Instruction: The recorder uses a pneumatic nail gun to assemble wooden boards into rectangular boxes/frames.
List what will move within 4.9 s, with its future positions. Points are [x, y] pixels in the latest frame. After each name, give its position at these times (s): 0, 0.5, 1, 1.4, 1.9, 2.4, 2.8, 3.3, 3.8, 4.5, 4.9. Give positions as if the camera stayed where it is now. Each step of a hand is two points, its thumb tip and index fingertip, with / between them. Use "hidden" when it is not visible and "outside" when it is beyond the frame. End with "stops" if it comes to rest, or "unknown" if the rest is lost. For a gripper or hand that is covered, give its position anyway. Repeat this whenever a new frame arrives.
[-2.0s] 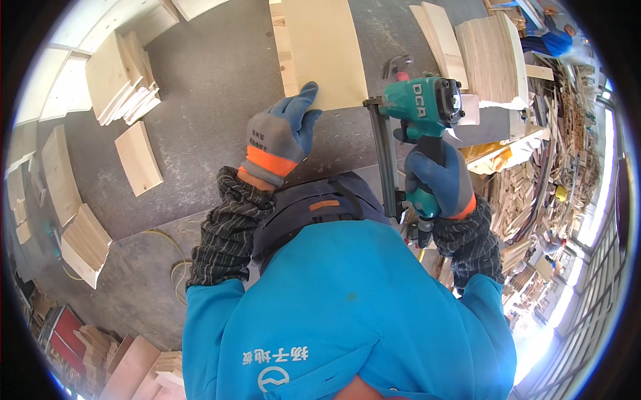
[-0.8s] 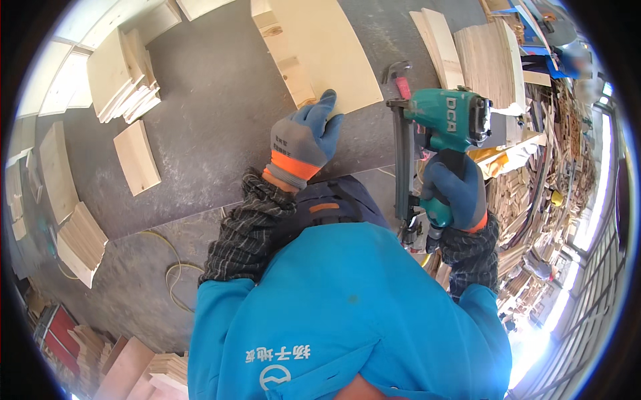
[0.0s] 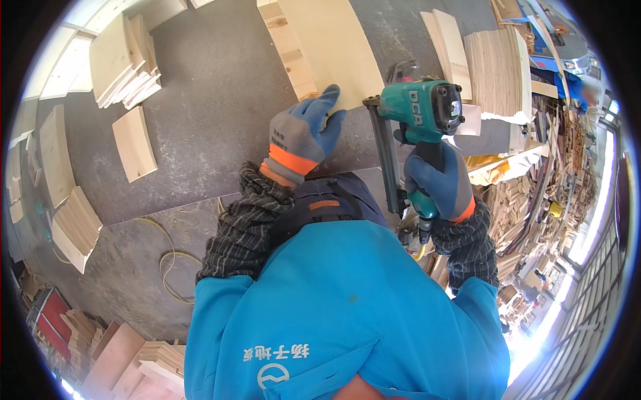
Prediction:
teal pneumatic nail gun: [419, 124] [426, 127] [404, 127] [406, 128] [407, 132] [390, 130] [386, 130] [386, 131] [400, 130] [390, 123] [400, 135]
rectangular wooden box frame: [320, 52] [321, 51] [319, 52] [318, 52] [317, 53] [319, 54] [319, 53] [319, 52] [320, 49] [290, 68] [273, 86]
left hand: [340, 112]/[337, 93] [341, 113]/[337, 92] [343, 114]/[337, 93] [343, 114]/[336, 93] [317, 89]/[314, 75] [327, 59]/[323, 72] [328, 60]/[323, 72] [331, 61]/[324, 74] [330, 59]/[323, 71] [259, 115]/[272, 106] [264, 115]/[239, 107]
right hand: [414, 163]/[406, 150] [419, 165]/[407, 147] [403, 169]/[394, 148] [402, 168]/[394, 150] [404, 175]/[397, 160] [385, 175]/[379, 157] [383, 172]/[382, 168] [384, 173]/[383, 170] [395, 172]/[389, 158] [393, 139]/[404, 120] [363, 114]/[372, 96]

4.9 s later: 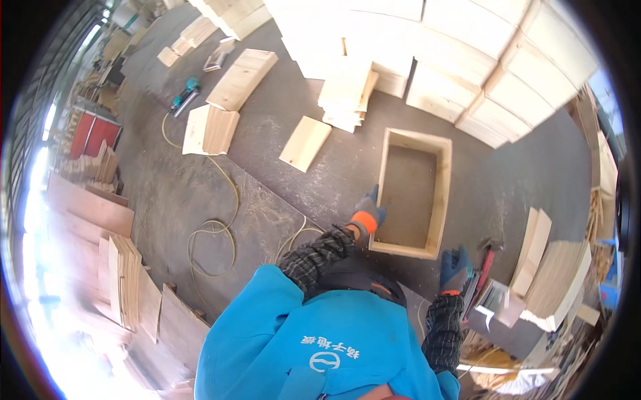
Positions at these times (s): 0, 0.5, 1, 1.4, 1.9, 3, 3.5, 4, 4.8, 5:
rectangular wooden box frame: [413, 194] [434, 203] [434, 203] [434, 203] [434, 203] hidden hidden hidden hidden hidden
wide knotted wooden board: [242, 79] [242, 79] [242, 79] [244, 77] [223, 53] [444, 206] [438, 202] [449, 190] stops
left hand: [392, 207]/[382, 188] [323, 180]/[314, 168] [254, 99]/[243, 92] [248, 94]/[242, 89] [225, 64]/[224, 67] [401, 223]/[397, 213] [395, 245]/[400, 218] [401, 223]/[410, 204] [417, 234]/[436, 209] [429, 243]/[444, 233]
right hand: [449, 254]/[462, 247] [457, 243]/[467, 235] [391, 224]/[401, 203] [373, 227]/[382, 212] [369, 219]/[375, 207] [441, 267]/[456, 255] [432, 269]/[448, 254] [447, 257]/[458, 240] stops

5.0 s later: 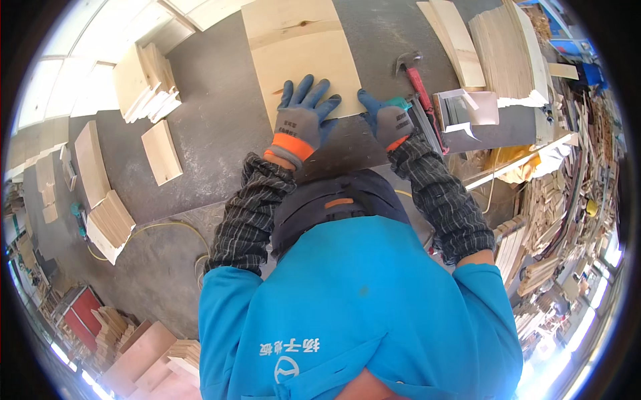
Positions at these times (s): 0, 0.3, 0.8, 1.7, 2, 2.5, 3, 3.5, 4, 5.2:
teal pneumatic nail gun: [409, 112] [398, 116] [417, 126] [395, 123] [394, 124] [429, 134] [407, 136] [345, 134] [342, 135] [367, 127]
wide knotted wooden board: [301, 58] [305, 57] [305, 59] [306, 60] [307, 60] [307, 60] [318, 61] stops
left hand: [335, 119]/[340, 98] [335, 118]/[339, 100] [335, 119]/[340, 101] [336, 117]/[342, 99] [337, 117]/[343, 99] [322, 126]/[323, 95] [315, 129]/[306, 108] [318, 129]/[312, 107] stops
right hand: [375, 114]/[367, 94] [397, 134]/[409, 107] [414, 147]/[414, 141] [400, 151]/[392, 141] [399, 152]/[391, 141] [430, 164]/[420, 149] [412, 168]/[402, 150] [360, 162]/[357, 157] [358, 163]/[355, 158] [379, 153]/[371, 143]

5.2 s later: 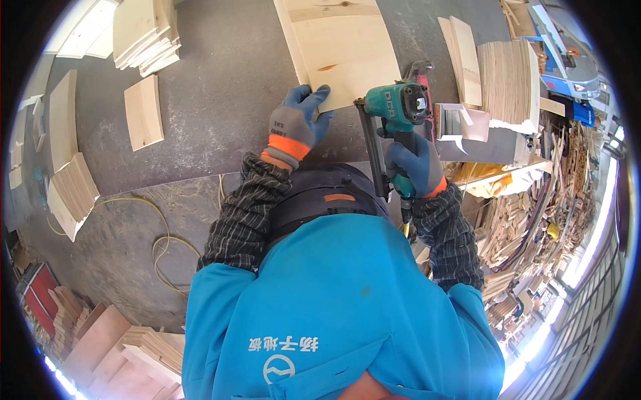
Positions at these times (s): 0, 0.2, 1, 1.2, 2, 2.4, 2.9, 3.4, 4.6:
teal pneumatic nail gun: [395, 120] [401, 119] [409, 117] [410, 117] [428, 112] [425, 112] [450, 122] [403, 114] hidden
wide knotted wooden board: [340, 43] [340, 42] [339, 43] [339, 44] [337, 45] [337, 45] [335, 44] [324, 66] [302, 35]
left hand: [329, 111]/[327, 91] [329, 111]/[326, 90] [329, 110]/[327, 90] [329, 110]/[327, 90] [328, 110]/[326, 90] [328, 110]/[326, 90] [325, 111]/[324, 89] [198, 85]/[190, 71] [352, 75]/[365, 38]
right hand: [397, 148]/[384, 137] [402, 147]/[390, 134] [409, 142]/[397, 130] [409, 143]/[397, 130] [428, 137]/[414, 127] [425, 137]/[411, 127] [441, 140]/[436, 141] [395, 132]/[414, 118] [382, 79]/[382, 65]

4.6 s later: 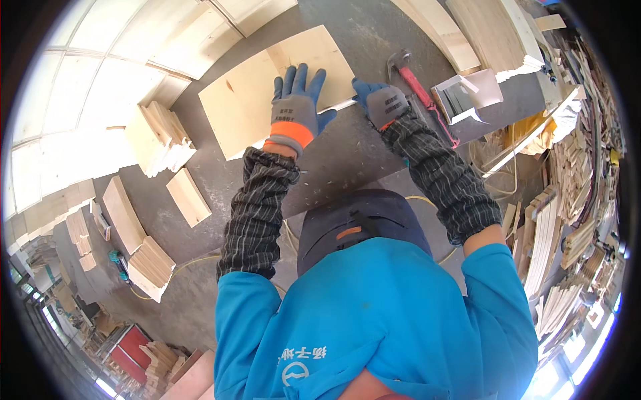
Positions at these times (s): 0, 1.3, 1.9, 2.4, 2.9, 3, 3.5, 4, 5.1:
teal pneumatic nail gun: hidden [399, 118] [396, 92] [396, 90] [396, 90] [397, 87] [446, 118] [429, 126] [345, 112]
wide knotted wooden board: [277, 91] [281, 93] [280, 91] [280, 94] [279, 95] [279, 94] [280, 89] [294, 85] [287, 88]
left hand: [331, 108]/[322, 71] [340, 102]/[329, 76] [339, 101]/[330, 77] [340, 101]/[331, 77] [339, 100]/[331, 77] [340, 100]/[331, 76] [295, 124]/[273, 89] [284, 140]/[258, 119] [298, 128]/[262, 118]
right hand: [364, 96]/[357, 82] [399, 141]/[414, 113] [398, 115]/[399, 120] [395, 112]/[394, 112] [395, 112]/[394, 110] [399, 112]/[397, 110] [443, 134]/[442, 139] [424, 147]/[421, 141] [347, 135]/[348, 131]

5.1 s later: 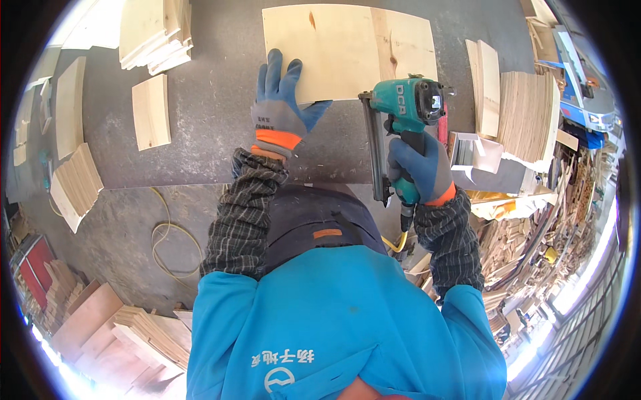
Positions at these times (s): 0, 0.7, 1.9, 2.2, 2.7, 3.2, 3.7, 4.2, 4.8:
teal pneumatic nail gun: [404, 118] [404, 117] [405, 118] [406, 117] [428, 118] [448, 120] [455, 121] [462, 120] [483, 137]
right hand: [396, 142]/[391, 135] [396, 141]/[389, 133] [397, 140]/[390, 135] [398, 139]/[391, 131] [418, 138]/[412, 135] [438, 139]/[431, 136] [446, 138]/[438, 134] [455, 136]/[447, 136] [475, 153]/[465, 154]

